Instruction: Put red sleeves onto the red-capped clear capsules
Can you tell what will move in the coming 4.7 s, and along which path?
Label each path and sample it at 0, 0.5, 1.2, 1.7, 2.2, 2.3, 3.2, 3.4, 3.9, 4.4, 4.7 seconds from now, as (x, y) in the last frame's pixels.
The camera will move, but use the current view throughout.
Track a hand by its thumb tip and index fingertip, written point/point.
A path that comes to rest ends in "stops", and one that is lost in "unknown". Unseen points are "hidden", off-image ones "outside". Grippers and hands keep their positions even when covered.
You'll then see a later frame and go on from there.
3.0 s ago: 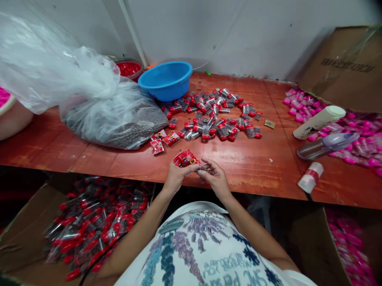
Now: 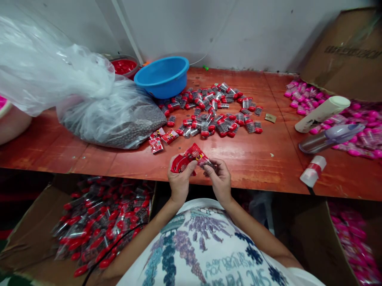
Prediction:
stack of red printed sleeves: (180, 164) (184, 161) (190, 160) (192, 160) (174, 158) (173, 159) (174, 157) (174, 157) (176, 158) (182, 156) (179, 157)
red-capped clear capsule: (206, 162) (204, 162) (205, 161) (241, 155) stops
red-capped clear capsule: hidden hidden hidden hidden (205, 134) (204, 137) (194, 162) (196, 163) stops
left hand: (195, 161)/(188, 158) (201, 166)/(197, 161) (206, 164)/(203, 160) (201, 159)/(197, 155) (181, 153)/(178, 153) (179, 152)/(177, 153) (184, 154)/(181, 154) (190, 159)/(184, 155) (191, 162)/(185, 156) (197, 164)/(193, 160) (196, 162)/(191, 158)
right hand: (207, 167)/(209, 161) (204, 169)/(207, 162) (206, 170)/(208, 160) (214, 161)/(215, 152) (206, 133)/(198, 129) (206, 133)/(200, 132) (193, 167)/(190, 158) (193, 169)/(190, 157) (197, 170)/(196, 162) (198, 168)/(197, 156) (200, 174)/(197, 156)

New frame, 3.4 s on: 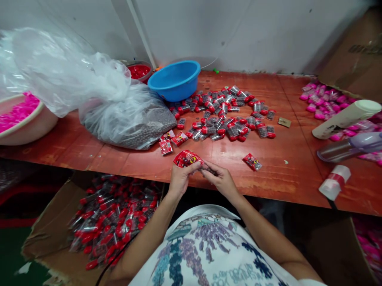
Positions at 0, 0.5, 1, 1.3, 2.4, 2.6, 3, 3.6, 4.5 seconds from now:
stack of red printed sleeves: (184, 160) (187, 161) (192, 160) (190, 160) (199, 165) (200, 164) (204, 168) (199, 165) (196, 158)
red-capped clear capsule: (206, 167) (209, 168) (209, 167) (207, 168) (211, 167) (211, 166) (215, 166) (243, 162) (242, 162)
left hand: (200, 163)/(195, 158) (202, 166)/(196, 160) (207, 168)/(203, 164) (206, 166)/(201, 161) (215, 172)/(211, 169) (216, 173)/(212, 168) (219, 173)/(216, 168) (209, 168)/(206, 162) (201, 155)/(199, 154)
right hand: (203, 173)/(200, 161) (207, 174)/(206, 166) (208, 173)/(207, 160) (210, 178)/(207, 159) (214, 179)/(213, 162) (215, 178)/(213, 164) (221, 176)/(221, 169) (242, 167)/(243, 160) (225, 132)/(222, 130)

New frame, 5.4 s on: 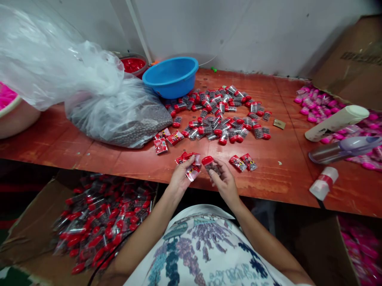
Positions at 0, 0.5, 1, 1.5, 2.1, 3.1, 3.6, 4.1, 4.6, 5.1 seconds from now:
stack of red printed sleeves: (189, 163) (188, 163) (188, 161) (186, 159) (186, 160) (188, 159) (190, 159) (195, 161) (196, 165) (200, 169)
red-capped clear capsule: (211, 164) (212, 164) (211, 165) (211, 165) (210, 166) (214, 169) (216, 169) (215, 168) (212, 166) (231, 162)
left hand: (195, 158)/(194, 156) (198, 159)/(196, 158) (200, 160)/(196, 158) (199, 158)/(194, 158) (197, 158)/(193, 158) (201, 160)/(195, 157) (203, 163)/(195, 152) (211, 170)/(202, 157) (211, 170)/(207, 167) (207, 168)/(206, 164)
right hand: (212, 171)/(212, 159) (212, 171)/(213, 158) (212, 171)/(212, 158) (211, 173)/(212, 159) (209, 173)/(210, 159) (209, 175)/(208, 163) (212, 175)/(210, 163) (210, 176)/(211, 164) (211, 176)/(214, 170) (228, 169)/(231, 161)

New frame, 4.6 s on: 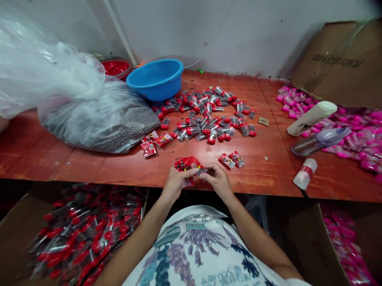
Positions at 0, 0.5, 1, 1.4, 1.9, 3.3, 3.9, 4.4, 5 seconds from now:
stack of red printed sleeves: (183, 166) (189, 170) (183, 166) (176, 165) (177, 165) (174, 163) (181, 165) (184, 169) (175, 163)
red-capped clear capsule: (198, 166) (218, 161) stops
red-capped clear capsule: hidden hidden hidden (203, 145) (194, 162) (197, 166) (197, 165) (209, 164) (210, 163)
left hand: (199, 171)/(195, 167) (196, 169)/(194, 165) (191, 162)/(187, 160) (179, 157)/(177, 156) (183, 156)/(180, 156) (191, 166)/(186, 162) (197, 167)/(193, 163) (189, 165)/(186, 158) (183, 161)/(179, 159)
right hand: (199, 176)/(203, 170) (216, 169)/(220, 160) (210, 147)/(203, 143) (203, 149)/(198, 144) (196, 164)/(194, 157) (194, 172)/(194, 161) (197, 178)/(199, 165) (203, 171)/(205, 161) (210, 132)/(204, 126)

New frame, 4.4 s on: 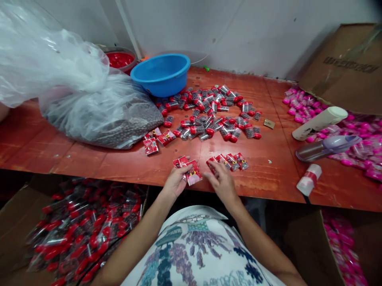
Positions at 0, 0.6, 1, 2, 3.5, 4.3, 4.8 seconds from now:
stack of red printed sleeves: (188, 168) (179, 162) (176, 162) (182, 168) (184, 165) (188, 165) (193, 170)
red-capped clear capsule: hidden (212, 132) (209, 142) (210, 164) (208, 173) (207, 169) (236, 160)
left hand: (193, 165)/(190, 158) (187, 160)/(183, 158) (187, 160)/(184, 158) (189, 161)/(187, 161) (200, 171)/(195, 163) (205, 170)/(201, 167) (201, 168)/(198, 164)
right hand: (207, 172)/(209, 161) (215, 132)/(208, 126) (207, 146)/(205, 143) (203, 164)/(205, 161) (201, 175)/(204, 166) (204, 178)/(205, 162) (234, 162)/(236, 156)

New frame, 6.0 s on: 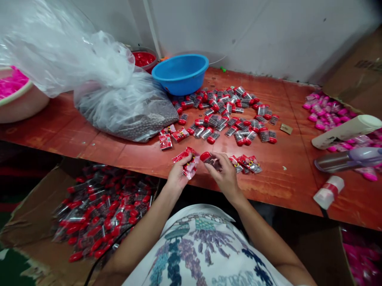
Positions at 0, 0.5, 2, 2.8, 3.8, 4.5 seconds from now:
stack of red printed sleeves: (187, 160) (189, 159) (193, 164) (199, 164) (203, 165) (191, 160)
red-capped clear capsule: (210, 160) (212, 166) (218, 162) (215, 164) (236, 162) (236, 162)
left hand: (192, 156)/(191, 154) (196, 156)/(194, 153) (205, 164)/(201, 159) (215, 170)/(210, 167) (213, 163)/(211, 158) (195, 157)/(194, 154)
right hand: (209, 163)/(210, 151) (209, 169)/(208, 158) (222, 164)/(223, 158) (218, 173)/(217, 159) (212, 169)/(212, 159) (214, 141)/(211, 136)

